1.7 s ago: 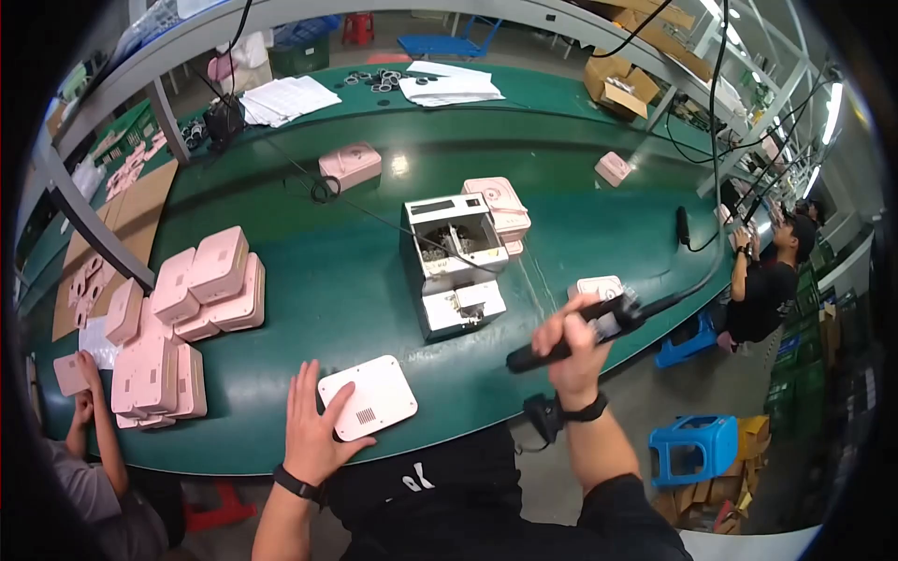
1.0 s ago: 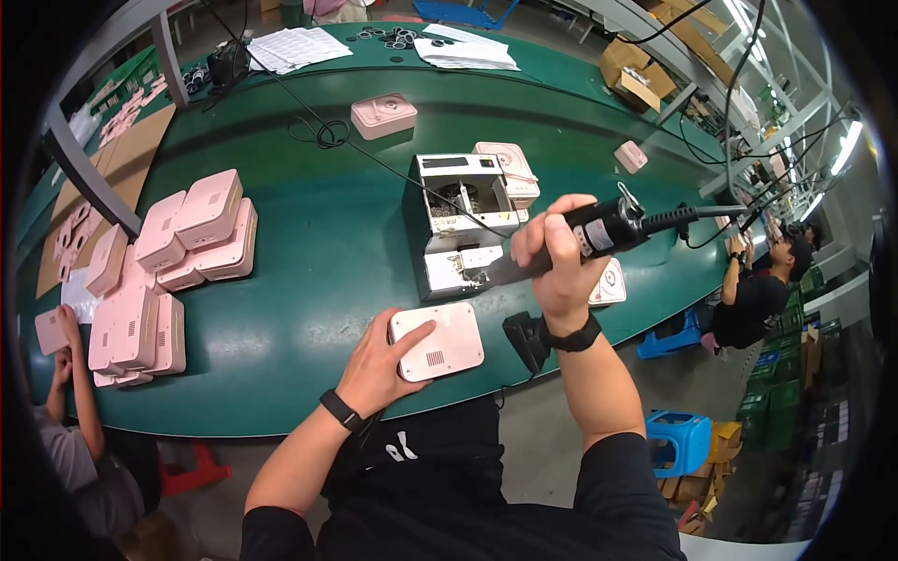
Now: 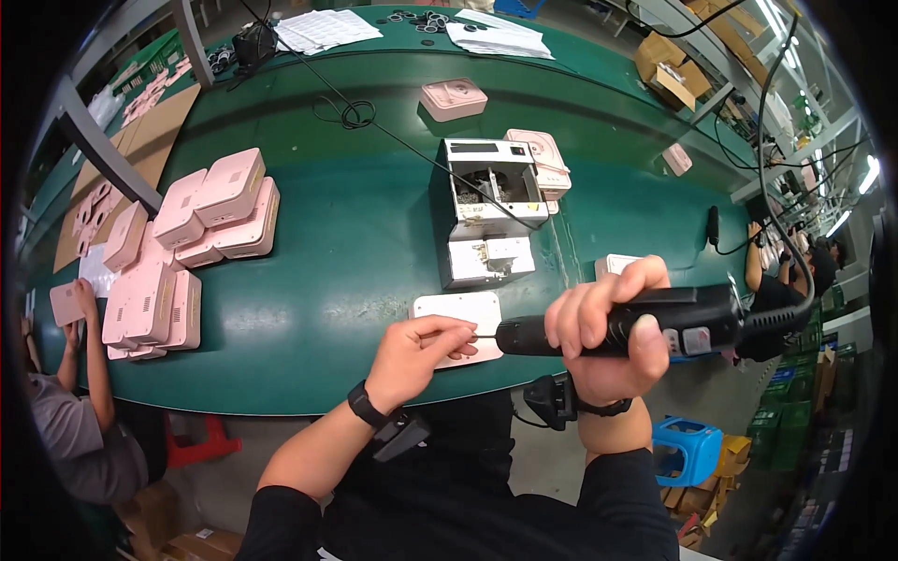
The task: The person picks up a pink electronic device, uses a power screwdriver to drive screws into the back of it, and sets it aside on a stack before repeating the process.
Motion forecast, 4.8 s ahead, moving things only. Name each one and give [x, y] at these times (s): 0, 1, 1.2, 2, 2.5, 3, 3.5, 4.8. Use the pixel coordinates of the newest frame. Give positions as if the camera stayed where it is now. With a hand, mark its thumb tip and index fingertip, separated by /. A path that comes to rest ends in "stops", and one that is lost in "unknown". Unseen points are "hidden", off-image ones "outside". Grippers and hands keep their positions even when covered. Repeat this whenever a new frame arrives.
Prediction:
black corded power screwdriver: [617, 324] [617, 409] [612, 403] [580, 271] [589, 226] [567, 237] [594, 242] [589, 257]
pink electronic device: [457, 327] [457, 327] [457, 327] [457, 331] [475, 324] [478, 320] [489, 325] [478, 323]
left hand: [465, 334]/[468, 321] [460, 321]/[478, 335] [474, 337]/[492, 348] [436, 373]/[440, 314] [453, 364]/[461, 306] [457, 362]/[464, 303] [466, 365]/[477, 308] [456, 364]/[463, 309]
right hand: [655, 324]/[627, 286] [629, 466]/[634, 386] [630, 456]/[636, 382] [565, 253]/[569, 247] [583, 202]/[583, 198] [548, 220]/[548, 217] [576, 216]/[574, 214] [569, 235]/[569, 223]

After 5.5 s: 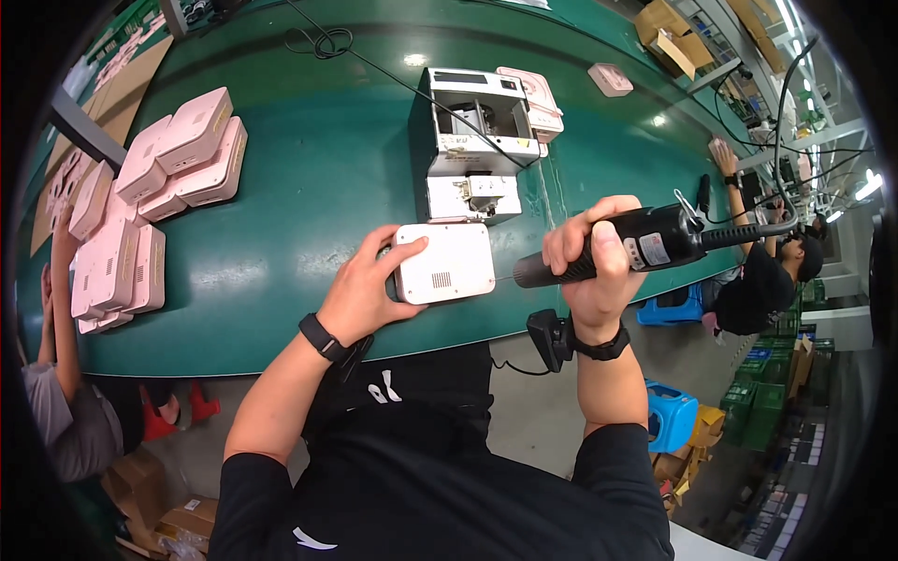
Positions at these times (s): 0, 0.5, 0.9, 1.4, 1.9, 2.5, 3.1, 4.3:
black corded power screwdriver: [610, 247] [589, 259] [593, 165] [575, 268] [552, 266] [566, 263] [483, 298] [580, 271]
pink electronic device: [443, 262] [444, 265] [444, 267] [440, 264] [437, 266] [438, 262] [436, 262] [427, 32]
right hand: [601, 224]/[596, 214] [566, 238]/[570, 230] [588, 142]/[586, 136] [561, 256]/[557, 234] [535, 258]/[541, 237] [566, 237]/[549, 210] [447, 310]/[464, 266] [576, 247]/[583, 240]

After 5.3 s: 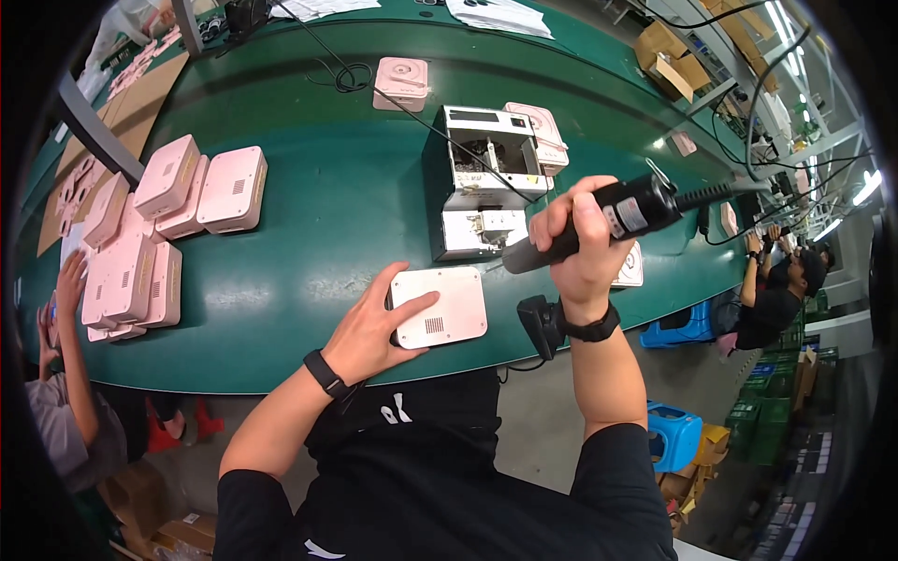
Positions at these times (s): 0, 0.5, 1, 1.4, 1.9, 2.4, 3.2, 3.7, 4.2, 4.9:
black corded power screwdriver: [592, 227] [567, 239] [592, 197] [562, 215] [569, 225] [582, 221] [603, 225] [602, 279] [583, 290] [573, 294]
pink electronic device: [438, 306] [441, 306] [462, 301] [464, 297] [468, 300] [485, 295] [454, 301] [450, 298] [446, 295] hidden
left hand: [419, 347]/[438, 295] [424, 348]/[439, 295] [444, 342]/[462, 290] [450, 339]/[466, 287] [454, 340]/[473, 288] [468, 336]/[490, 286] [440, 339]/[456, 290] unknown
right hand: [579, 195]/[573, 192] [550, 218]/[550, 216] [592, 169]/[587, 167] [554, 189]/[553, 189] [554, 199]/[554, 195] [564, 194]/[561, 185] [586, 195]/[585, 184] [594, 256]/[588, 243] [568, 273]/[566, 260] [572, 281]/[558, 258]

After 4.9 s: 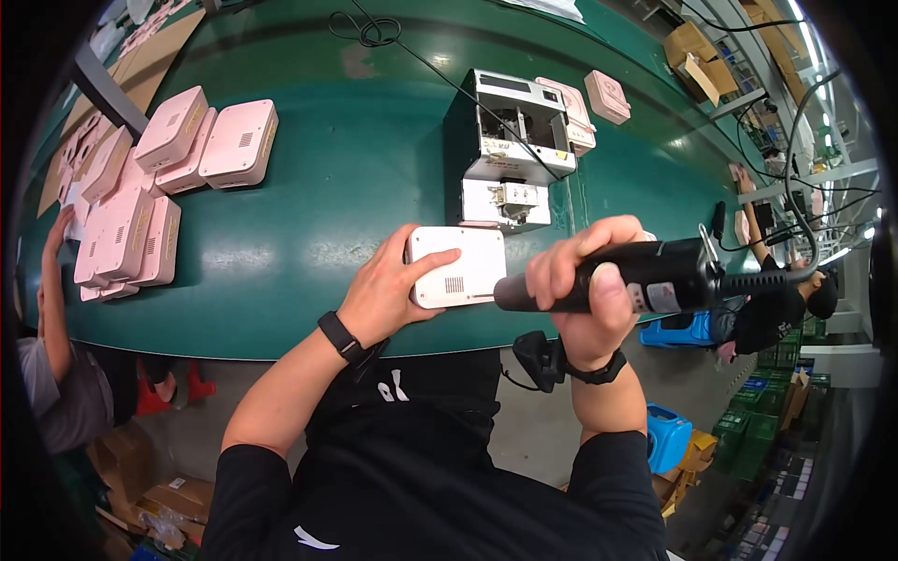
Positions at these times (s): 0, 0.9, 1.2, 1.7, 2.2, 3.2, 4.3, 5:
black corded power screwdriver: [606, 280] [590, 299] [588, 300] [584, 303] [630, 198] [553, 309] [650, 269] [629, 214]
pink electronic device: hidden hidden [455, 266] [465, 262] [498, 272] [478, 274] [414, 35] [414, 35]
pink electronic device: [239, 142] [239, 142] [239, 142] [239, 142] [239, 142] [239, 142] [326, 220] [457, 276]
right hand: [608, 266]/[592, 240] [582, 299]/[574, 262] unknown

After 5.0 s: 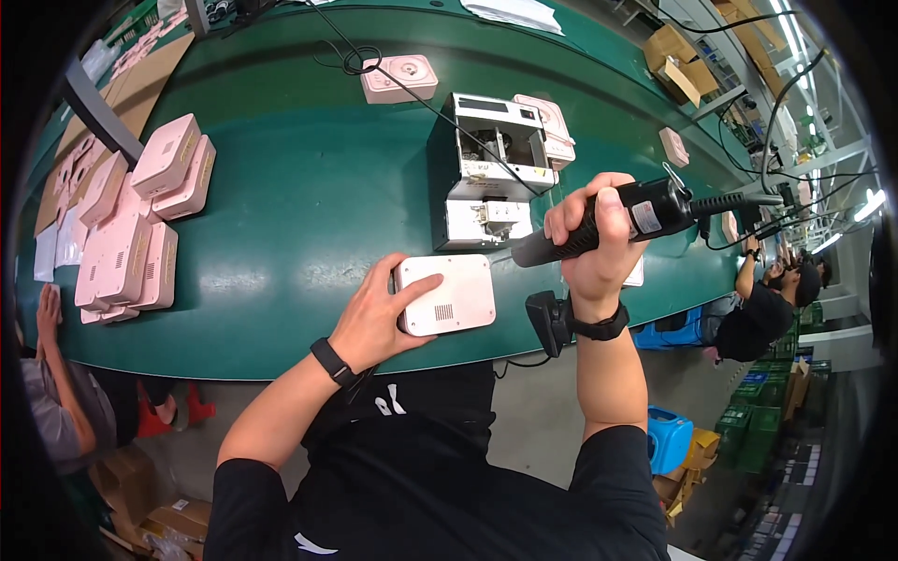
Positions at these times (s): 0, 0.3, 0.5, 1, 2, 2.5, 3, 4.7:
black corded power screwdriver: [603, 224] [605, 237] [614, 287] [627, 314] [582, 233] [620, 219] [596, 219] [554, 233]
pink electronic device: [445, 293] [447, 294] [447, 292] [447, 292] [446, 293] [463, 295] [474, 290] [487, 287]
left hand: [426, 333]/[441, 278] [433, 335]/[441, 279] [457, 320]/[449, 280] [467, 328]/[464, 318] [421, 342]/[439, 287] [434, 337]/[455, 285] [449, 333]/[470, 280] [467, 327]/[489, 281]
right hand: [604, 189]/[591, 186] [620, 211]/[600, 196] [667, 279]/[625, 245] [700, 319]/[642, 277] [583, 212]/[574, 210] [609, 186]/[601, 184] [584, 196]/[579, 189] [537, 216]/[532, 208]

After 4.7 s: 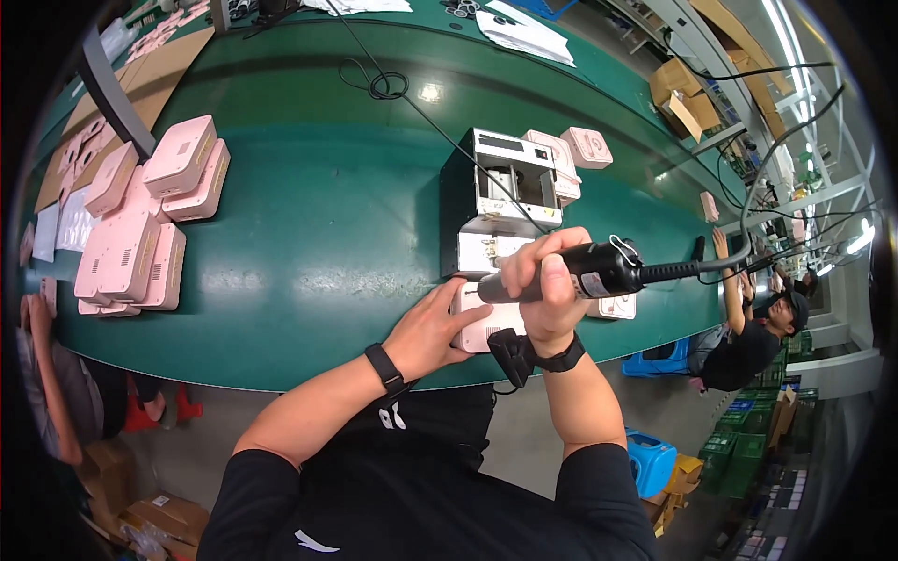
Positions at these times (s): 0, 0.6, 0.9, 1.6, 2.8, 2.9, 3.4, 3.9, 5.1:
black corded power screwdriver: [561, 275] [601, 258] [602, 325] [581, 328] [568, 355] [565, 354] [503, 328] [516, 315] [542, 351]
pink electronic device: [488, 316] [448, 313] [446, 311] [446, 312] [446, 314] [444, 314] [409, 304] [412, 313] [453, 305]
left hand: [467, 352]/[491, 310] [420, 351]/[439, 305] [417, 349]/[437, 303] [418, 347]/[438, 303] [417, 352]/[437, 306] [415, 350]/[435, 304] [406, 351]/[414, 301] [403, 350]/[411, 306] [429, 344]/[448, 298]
right hand: [548, 259]/[542, 250] [609, 224]/[596, 221] [609, 310]/[598, 293] [572, 318]/[568, 302] [574, 365]/[559, 326] [572, 364]/[557, 324] [472, 326]/[490, 308] [488, 317]/[500, 311] [577, 354]/[537, 310]

